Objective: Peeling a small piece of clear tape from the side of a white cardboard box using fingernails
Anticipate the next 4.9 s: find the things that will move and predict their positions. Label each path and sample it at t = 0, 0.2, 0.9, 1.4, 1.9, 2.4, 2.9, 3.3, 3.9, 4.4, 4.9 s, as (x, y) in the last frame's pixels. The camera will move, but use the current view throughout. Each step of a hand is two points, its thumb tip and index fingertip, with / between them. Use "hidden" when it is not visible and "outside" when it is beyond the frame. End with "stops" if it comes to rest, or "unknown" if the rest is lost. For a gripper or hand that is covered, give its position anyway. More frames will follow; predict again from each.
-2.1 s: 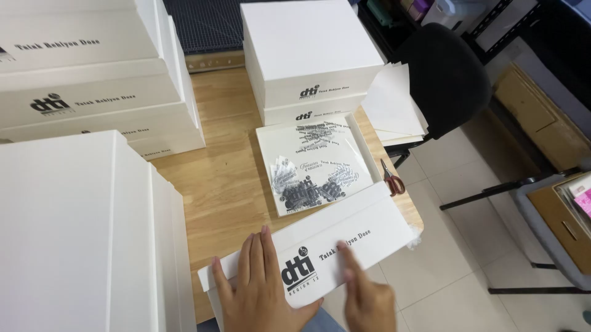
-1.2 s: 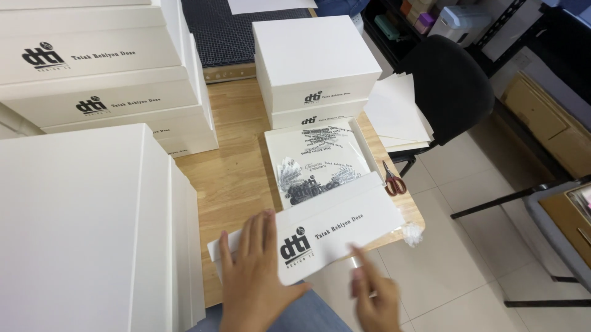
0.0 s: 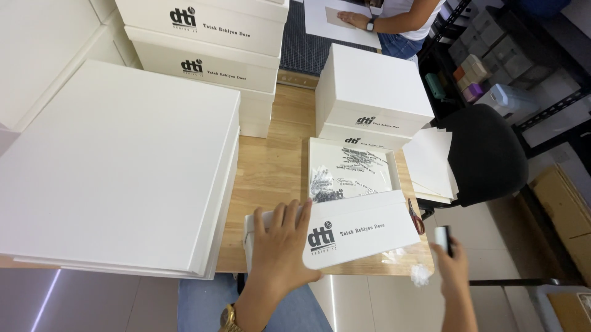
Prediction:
white cardboard box with dti logo: (331, 232) (328, 236) (316, 233) (322, 234) (324, 247) (321, 245) (324, 244) (330, 240) (319, 246) (314, 252) (309, 252)
small black and white squeegee: (444, 242) (459, 239) (332, 227) (360, 229) (374, 242) (366, 250) (359, 253) (452, 250) (391, 259) hidden hidden
left hand: (321, 276)/(308, 201) (331, 274)/(306, 203) (327, 264)/(297, 201) (331, 272)/(303, 202) (329, 278)/(305, 216) (332, 282)/(303, 217) (330, 277)/(304, 216) (334, 278)/(306, 214) (330, 285)/(303, 211) (340, 267)/(316, 210) (338, 265)/(314, 211)
right hand: (432, 244)/(448, 236) (452, 236)/(462, 225) (319, 232)/(323, 211) (347, 234)/(357, 208) (358, 248)/(373, 222) (355, 255)/(367, 230) (344, 256)/(359, 232) (445, 248)/(470, 233) (397, 252)/(399, 241) (337, 260)/(334, 262) (333, 256)/(332, 258)

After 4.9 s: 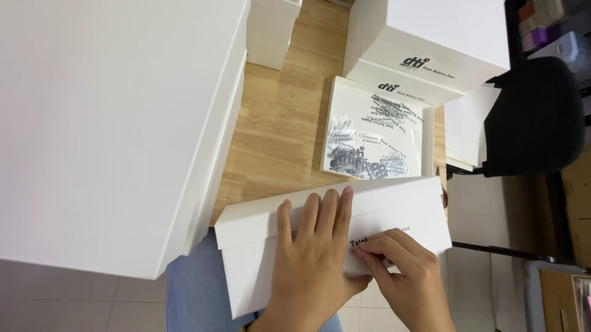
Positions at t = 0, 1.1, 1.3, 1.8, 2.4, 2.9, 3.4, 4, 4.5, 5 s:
white cardboard box with dti logo: (331, 242) (320, 227) stops
left hand: (366, 261)/(346, 189) (361, 260)/(336, 178) (357, 247)/(338, 180) (365, 246)/(340, 182) (364, 242)/(339, 182) (364, 243)/(338, 181) (348, 230)/(337, 181) (346, 221)/(337, 180) (356, 231)/(337, 181) (348, 227)/(337, 181)
right hand: (361, 249)/(360, 252) (358, 237)/(364, 238) (350, 239)/(356, 243) (356, 235)/(361, 246) (359, 240)/(358, 243) (362, 235)/(357, 236) (363, 235)/(359, 241) (364, 235)/(360, 239) (373, 226)/(372, 232) (357, 235)/(358, 241)

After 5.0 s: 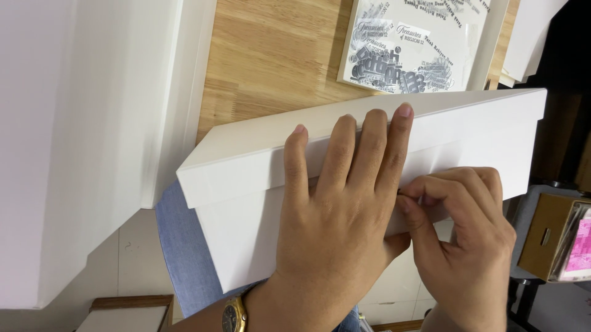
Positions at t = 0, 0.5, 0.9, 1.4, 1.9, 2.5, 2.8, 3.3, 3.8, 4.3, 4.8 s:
left hand: (402, 181)/(401, 106) (400, 179)/(398, 103) (393, 173)/(399, 103) (415, 198)/(404, 102) (415, 195)/(404, 99) (422, 191)/(404, 101) (409, 182)/(398, 107) (395, 177)/(401, 104) (396, 177)/(400, 104) (393, 176)/(402, 104) (407, 177)/(402, 105)
right hand: (408, 189)/(410, 199) (413, 186)/(412, 200) (413, 186)/(413, 199) (420, 188)/(405, 198) (419, 187)/(406, 196) (412, 185)/(410, 193) (415, 188)/(409, 195) (417, 185)/(415, 195) (419, 186)/(415, 195) stops

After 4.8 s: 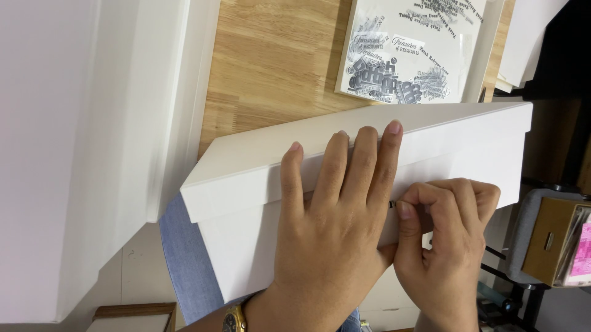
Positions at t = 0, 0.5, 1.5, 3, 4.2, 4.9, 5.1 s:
left hand: (397, 192)/(389, 125) (398, 190)/(390, 124) (398, 191)/(390, 123) (401, 191)/(394, 121) (421, 200)/(393, 118) (408, 206)/(394, 124) (414, 207)/(392, 124)
right hand: (415, 199)/(409, 208) (414, 198)/(409, 207) (419, 198)/(413, 205) (427, 198)/(420, 205) (425, 197)/(421, 202) (409, 197)/(411, 209) (410, 196)/(409, 206)

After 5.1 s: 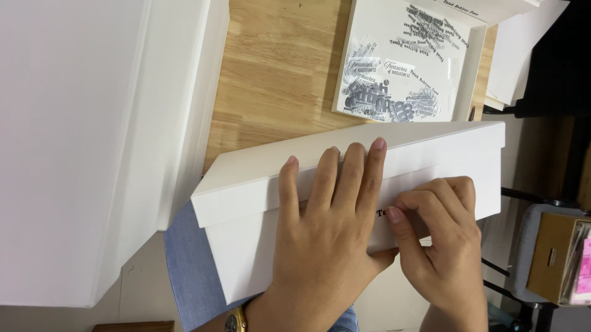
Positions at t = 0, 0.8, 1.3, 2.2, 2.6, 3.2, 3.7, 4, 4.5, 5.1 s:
left hand: (399, 214)/(376, 141) (394, 215)/(377, 140) (393, 213)/(378, 140) (391, 215)/(378, 141) (388, 223)/(377, 141) (388, 226)/(376, 141) (390, 227)/(378, 140) (389, 226)/(379, 140) (396, 225)/(378, 139) (397, 226)/(380, 139)
right hand: (397, 205)/(397, 214) (399, 202)/(395, 210) (401, 203)/(395, 212) (404, 202)/(398, 213) (404, 203)/(400, 210) (406, 201)/(402, 211) (407, 201)/(403, 211) (407, 201)/(403, 211) (409, 201)/(406, 209) (412, 199)/(408, 211)

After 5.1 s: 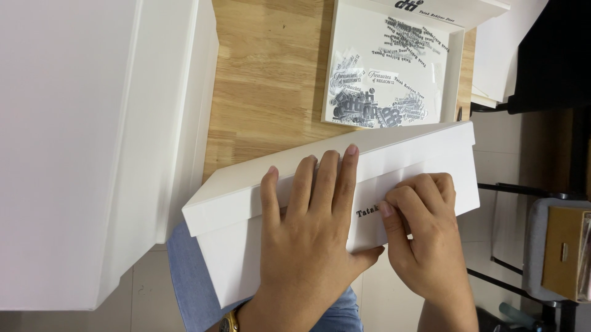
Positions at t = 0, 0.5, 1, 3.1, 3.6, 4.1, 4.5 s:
white cardboard box with dti logo: (331, 207) (332, 206) (332, 206) (316, 135) (322, 141) (328, 219) (317, 214)
right hand: (388, 202)/(387, 213) (389, 202)/(389, 213) (390, 201)/(389, 207) (357, 126)/(365, 131) (351, 129)/(352, 123) (357, 224)/(365, 219) (357, 205)/(373, 215)

